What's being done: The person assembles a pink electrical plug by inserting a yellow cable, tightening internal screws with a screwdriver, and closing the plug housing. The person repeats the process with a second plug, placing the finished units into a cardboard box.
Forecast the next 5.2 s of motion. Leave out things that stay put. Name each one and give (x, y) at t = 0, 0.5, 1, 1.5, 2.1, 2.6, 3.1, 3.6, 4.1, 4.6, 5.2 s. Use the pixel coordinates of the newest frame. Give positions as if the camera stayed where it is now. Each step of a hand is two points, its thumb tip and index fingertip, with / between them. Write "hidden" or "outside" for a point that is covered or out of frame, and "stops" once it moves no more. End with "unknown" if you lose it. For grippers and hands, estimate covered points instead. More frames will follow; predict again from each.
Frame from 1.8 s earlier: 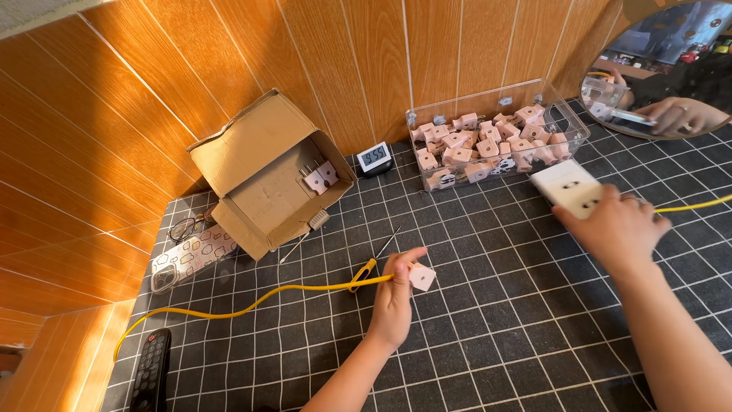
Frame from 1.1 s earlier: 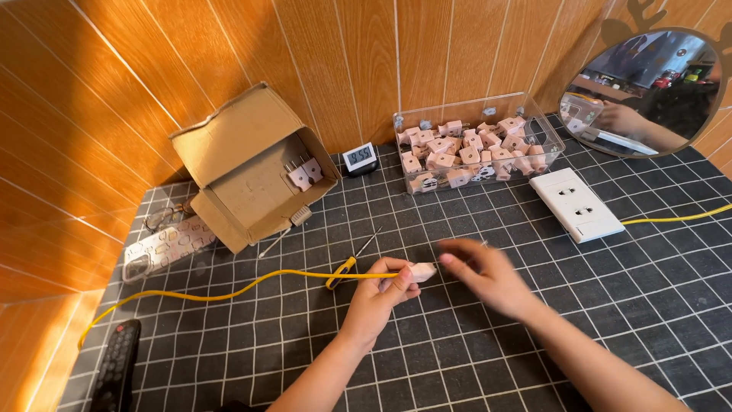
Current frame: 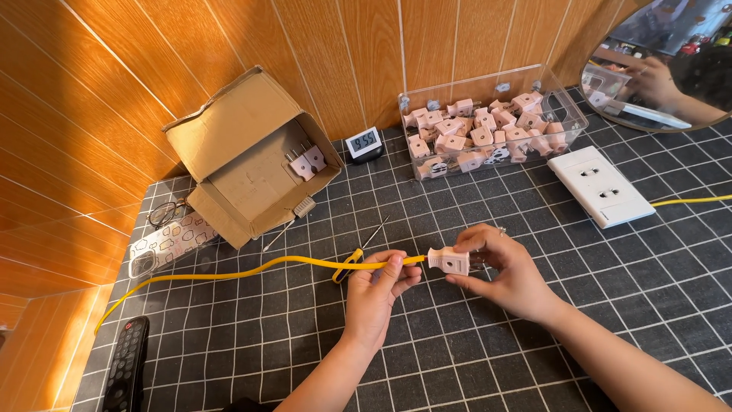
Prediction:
yellow cable: (261, 269) (259, 279) (251, 272) (252, 275) (275, 291) (292, 312) (291, 331) (293, 321) (291, 321) (292, 319) (296, 318)
yellow-handled screwdriver: (357, 254) (357, 254) (357, 254) (357, 254) (357, 254) (357, 254) (357, 254) (378, 243) (424, 267) stops
pink plug housing: (450, 261) (451, 264) (433, 237) (439, 235) (470, 226) (480, 221) (467, 230) (477, 229) stops
left hand: (397, 258)/(406, 254) (401, 267)/(407, 265) (392, 255)/(399, 251) (399, 258)/(406, 249) (441, 297)/(454, 282) (423, 291)/(427, 287) (421, 289)/(421, 293) (368, 256)/(376, 231) (414, 283)/(416, 266) (403, 278)/(421, 268) (418, 283)/(426, 261)
right hand: (450, 282)/(456, 255) (448, 278)/(436, 258) (458, 257)/(458, 227) (466, 233)/(437, 241) (482, 231)/(455, 225) (493, 222)/(472, 222) (476, 229)/(454, 227) (492, 220)/(469, 229) (490, 229)/(455, 224) (482, 232)/(452, 225) (480, 233)/(454, 225)

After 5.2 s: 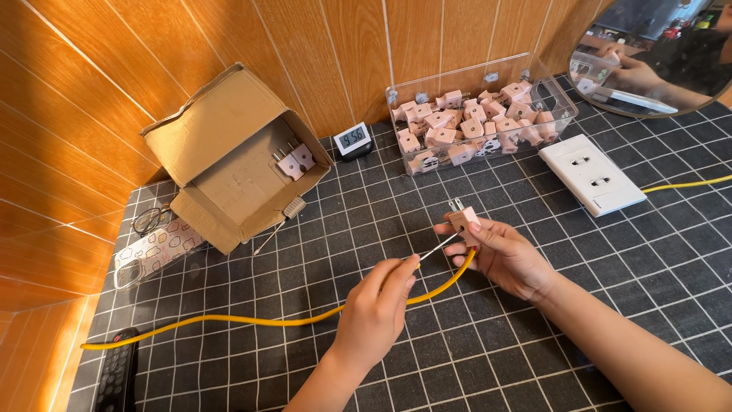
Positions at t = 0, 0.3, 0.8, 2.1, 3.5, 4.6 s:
yellow cable: (286, 323) (290, 323) (285, 314) (279, 310) (275, 312) (272, 309)
yellow-handled screwdriver: (413, 263) (410, 268) (411, 264) (399, 258) (395, 264) (395, 258)
left hand: (408, 281)/(415, 258) (401, 271)/(416, 262) (409, 274)/(414, 254) (397, 265)/(400, 242) (380, 257)/(391, 257) (388, 256)/(393, 248)
right hand: (469, 226)/(443, 219) (472, 233)/(445, 217) (470, 230)/(449, 216) (461, 233)/(450, 217) (453, 238)/(445, 219) (451, 236)/(443, 219)

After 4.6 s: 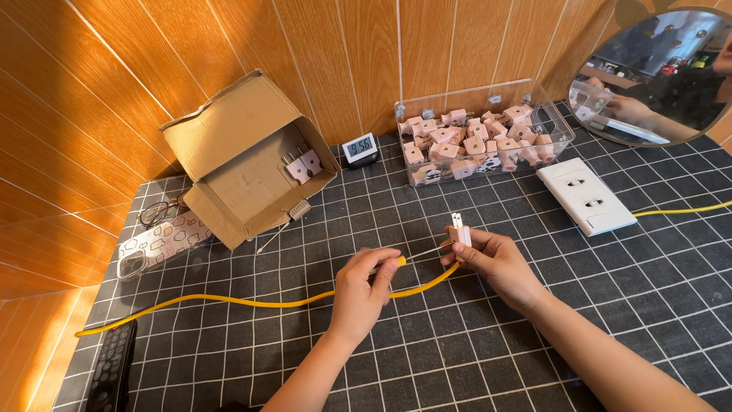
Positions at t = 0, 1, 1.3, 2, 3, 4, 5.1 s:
left hand: (391, 260)/(397, 253) (403, 271)/(398, 248) (390, 260)/(398, 257) (395, 262)/(400, 252) (399, 263)/(400, 256) (392, 261)/(399, 254) (404, 265)/(403, 254)

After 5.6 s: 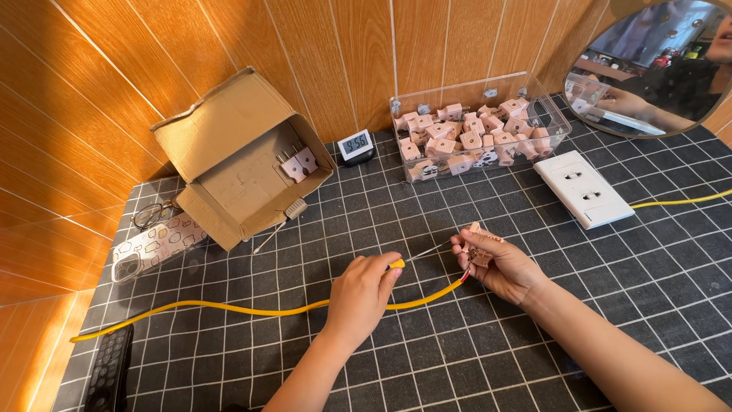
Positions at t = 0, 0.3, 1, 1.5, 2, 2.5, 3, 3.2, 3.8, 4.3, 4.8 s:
yellow-handled screwdriver: (398, 264) (389, 260) (416, 307) (416, 302) (417, 302) (408, 295) (389, 267) stops
pink plug housing: (477, 243) (476, 242) (477, 240) (509, 208) (502, 225) (524, 235) stops
pink plug cover half: (486, 236) (487, 235) (485, 233) (490, 226) (495, 218) stops
metal plug prong: hidden hidden hidden (467, 241) (462, 240) (451, 232) stops
metal plug prong: hidden hidden hidden (463, 246) (458, 244) (447, 229) (445, 226) (446, 227) (450, 236) hidden hidden
left hand: (397, 270)/(398, 256) (389, 266)/(391, 250) (428, 318)/(424, 302) (427, 308)/(424, 299) (428, 307)/(423, 301) (425, 300)/(420, 284) (392, 275)/(392, 256) (389, 270)/(393, 253) (391, 270)/(398, 256) (381, 263)/(394, 262) (383, 261)/(395, 261)
right hand: (463, 230)/(458, 230) (461, 225)/(458, 232) (458, 227)/(456, 231) (497, 201)/(497, 209) (479, 220)/(482, 209) (456, 239)/(450, 229) (463, 233)/(453, 229) (463, 235)/(454, 230) (463, 239)/(454, 237) (452, 235)/(451, 233) (453, 236)/(449, 235)

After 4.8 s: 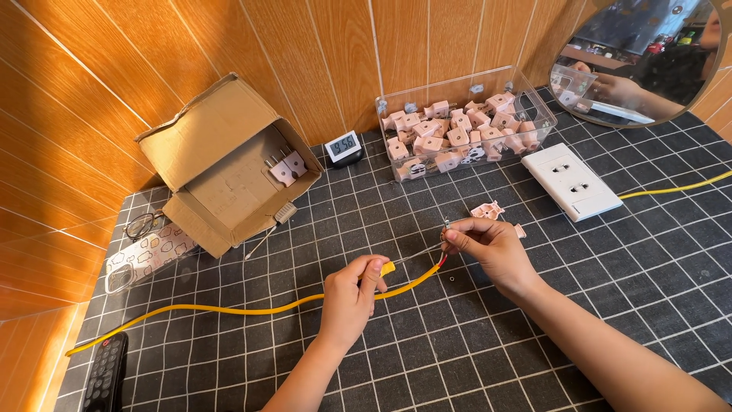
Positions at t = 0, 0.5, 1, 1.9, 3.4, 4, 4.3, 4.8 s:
yellow-handled screwdriver: (388, 268) (387, 267) (394, 282) (402, 292) (393, 259) (385, 263) (384, 263) (396, 277)
metal plug prong: hidden hidden hidden (441, 221) (456, 227) (450, 235) (449, 237) (453, 228)
left hand: (378, 263)/(391, 263) (393, 270)/(393, 261) (411, 295)/(400, 279) (405, 298)/(405, 285) (388, 267)/(400, 249) (381, 264)/(388, 255) (385, 269)/(391, 256) (411, 280)/(406, 267)

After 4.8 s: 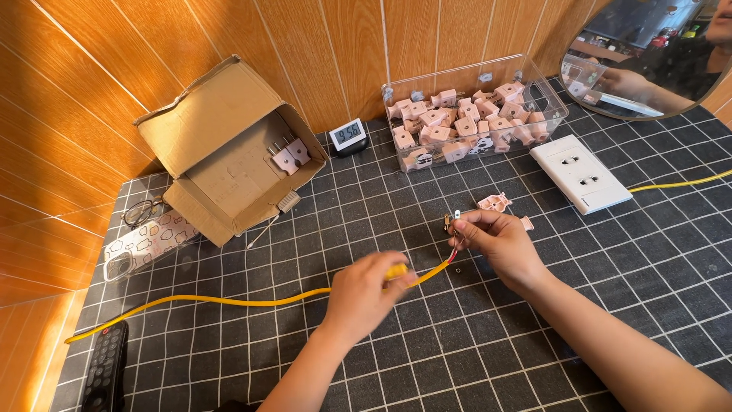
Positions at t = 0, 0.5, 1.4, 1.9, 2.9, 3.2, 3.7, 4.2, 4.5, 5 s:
yellow cable: (263, 303) (252, 298) (200, 290) stops
yellow-handled screwdriver: (398, 270) (393, 278) (393, 303) (394, 297) (395, 305) (397, 305) (384, 260) (399, 264) (396, 262) (398, 258)
pink plug housing: (526, 223) (526, 223) (526, 223) (498, 226) (432, 279) (434, 279) (451, 241) (462, 226) (460, 228) (458, 231)
metal plug prong: (456, 221) (466, 213) (424, 282) (423, 276) (426, 279) (426, 279) (438, 240) (448, 224) stops
left hand: (413, 274)/(407, 261) (396, 280)/(396, 268) (408, 282)/(413, 275) (409, 277)/(414, 271) (412, 280)/(416, 272) (412, 278)/(415, 272) (398, 262)/(376, 251) (398, 270)/(398, 263) (390, 262)/(394, 267) (393, 266)/(396, 253)
right hand: (457, 221)/(452, 223) (470, 209)/(466, 208) (451, 259)/(447, 236) (486, 236)/(491, 219) (427, 294)/(440, 307) (424, 291)/(444, 305) (439, 249)/(437, 255) (452, 230)/(444, 223) (449, 235)/(444, 223) (449, 236)/(446, 227)

